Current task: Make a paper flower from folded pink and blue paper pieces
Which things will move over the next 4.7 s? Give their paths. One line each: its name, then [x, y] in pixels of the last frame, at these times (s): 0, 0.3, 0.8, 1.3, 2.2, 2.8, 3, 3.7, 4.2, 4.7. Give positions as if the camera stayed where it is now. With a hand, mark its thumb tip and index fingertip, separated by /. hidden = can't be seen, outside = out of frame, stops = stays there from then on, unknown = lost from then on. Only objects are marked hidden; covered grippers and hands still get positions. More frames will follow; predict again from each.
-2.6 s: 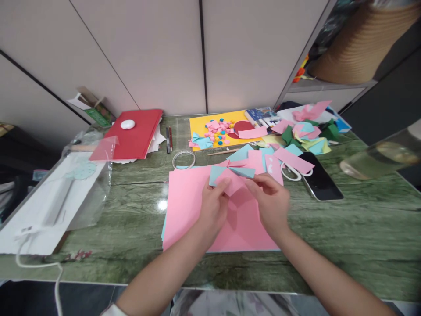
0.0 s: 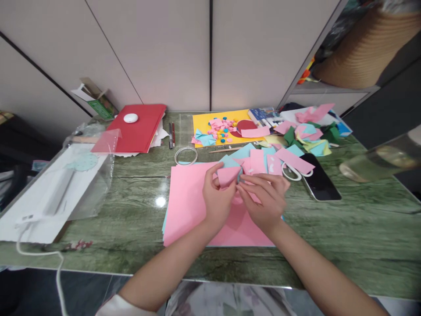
folded pink and blue paper flower: [230, 176] [230, 176] [230, 177] [232, 176] [230, 177] [228, 177] [228, 177] [235, 170] [239, 167] [238, 170]
left hand: [239, 180]/[224, 165] [238, 178]/[225, 164] [235, 181]/[225, 166] [227, 177]/[227, 167] [232, 173]/[224, 169] [232, 176]/[224, 171] [230, 175]/[222, 171] [223, 166]/[218, 161] [241, 177]/[223, 161] [239, 177]/[218, 161]
right hand: [241, 186]/[240, 186] [241, 186]/[239, 187] [242, 185]/[239, 186] [241, 182]/[238, 184] [240, 183]/[238, 186] [237, 185]/[235, 187] [233, 186]/[229, 184] [249, 174]/[246, 167] [243, 176]/[255, 160] [248, 168]/[247, 159]

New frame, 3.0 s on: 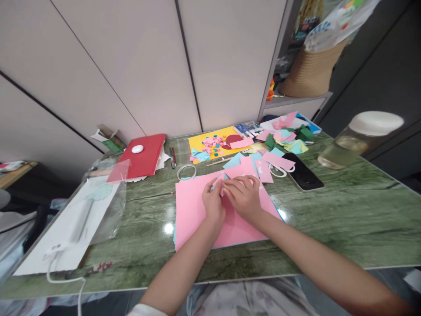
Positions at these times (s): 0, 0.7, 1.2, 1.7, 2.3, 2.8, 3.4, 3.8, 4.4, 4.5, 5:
folded pink and blue paper flower: [222, 182] [226, 175] [230, 173] [230, 175] [233, 173] [234, 175] [233, 173] [234, 187] stops
left hand: [222, 180]/[217, 178] [215, 174]/[212, 171] [231, 180]/[217, 170] [231, 181]/[214, 172] [227, 178]/[218, 171] [224, 176]/[224, 172] [229, 180]/[225, 165] [227, 185]/[232, 178] [228, 188]/[230, 184] [228, 188]/[230, 183] [226, 182]/[228, 183]
right hand: [227, 189]/[223, 188] [236, 176]/[235, 172] [233, 179]/[242, 165] [235, 172]/[236, 166] [232, 179]/[237, 165] [239, 174]/[238, 164] [246, 172]/[241, 169] [240, 179]/[236, 171] [243, 182]/[234, 179] [242, 182]/[234, 179] [234, 183]/[231, 179]

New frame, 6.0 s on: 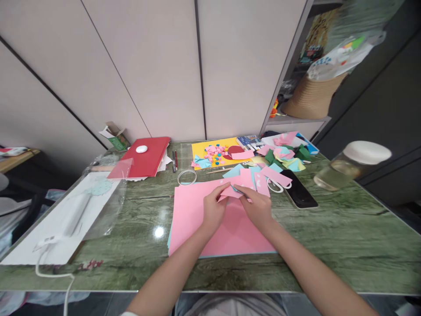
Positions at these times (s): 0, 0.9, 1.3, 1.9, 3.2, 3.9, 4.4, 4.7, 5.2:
folded pink and blue paper flower: [232, 191] [231, 193] [233, 199] [232, 201] [231, 206] [231, 206] [233, 206] [231, 204] [231, 201]
left hand: [225, 198]/[230, 183] [225, 196]/[229, 187] [228, 194]/[228, 189] [227, 192]/[229, 191] [226, 198]/[232, 194] [226, 198]/[229, 198] [228, 198]/[232, 194] [227, 195]/[230, 195] [226, 196]/[232, 192]
right hand: [243, 193]/[233, 187] [242, 194]/[235, 188] [240, 194]/[235, 189] [238, 192]/[234, 190] [234, 196]/[229, 195] [234, 197]/[233, 198] [235, 196]/[232, 197] [234, 194]/[233, 188] [234, 195]/[231, 193]

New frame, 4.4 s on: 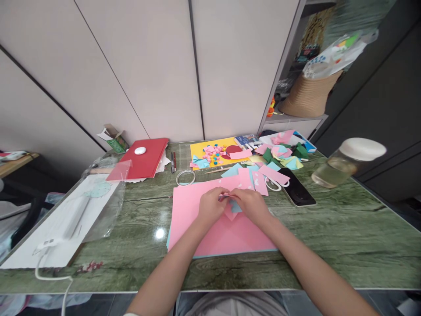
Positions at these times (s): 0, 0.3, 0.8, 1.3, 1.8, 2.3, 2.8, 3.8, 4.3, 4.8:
folded pink and blue paper flower: [231, 205] [229, 203] [229, 200] [229, 203] [228, 199] [230, 201] [229, 203] [231, 202] [230, 203] [231, 229]
left hand: [226, 197]/[230, 193] [224, 194]/[228, 194] [224, 195]/[229, 191] [223, 193]/[228, 191] [224, 195]/[228, 188] [223, 195]/[228, 191] [225, 194]/[228, 190] [225, 195]/[226, 187] [226, 193]/[227, 191] [238, 234]/[239, 229]
right hand: [233, 195]/[230, 196] [232, 193]/[231, 188] [232, 195]/[229, 192] [231, 193]/[229, 189] [235, 194]/[228, 193] [235, 193]/[229, 193] [233, 193]/[229, 193] [235, 192]/[232, 195] [234, 191]/[231, 191] [229, 180]/[223, 176]

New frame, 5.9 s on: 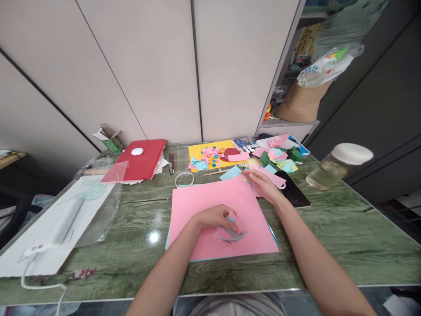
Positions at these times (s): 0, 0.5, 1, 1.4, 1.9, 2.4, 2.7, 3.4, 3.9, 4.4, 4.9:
folded pink and blue paper flower: [230, 228] [237, 223] [239, 224] [225, 197] [229, 205] [227, 203] [229, 206] [230, 206] [230, 206] [230, 206] [230, 202]
thin wooden stick: [218, 172] [218, 172] [218, 172] [218, 172] [218, 172] [236, 183] [244, 186] [245, 188] [242, 185] [244, 187] [244, 188]
left hand: [239, 233]/[240, 229] [245, 227]/[241, 224] [246, 227]/[242, 225] [226, 194]/[227, 194] [222, 200]/[225, 199] [222, 199]/[224, 189] [224, 196]/[227, 191] [225, 195]/[227, 191] [224, 193]/[225, 187] [224, 192]/[225, 190] [224, 192]/[226, 192]
right hand: [251, 177]/[244, 176] [242, 176]/[236, 172] [241, 177]/[240, 165] [237, 182]/[234, 180] [224, 171]/[222, 171] [241, 183]/[241, 181] [253, 184]/[254, 185] [255, 185]/[255, 186] [256, 182]/[257, 183] [255, 184]/[256, 184] [255, 181]/[254, 184]

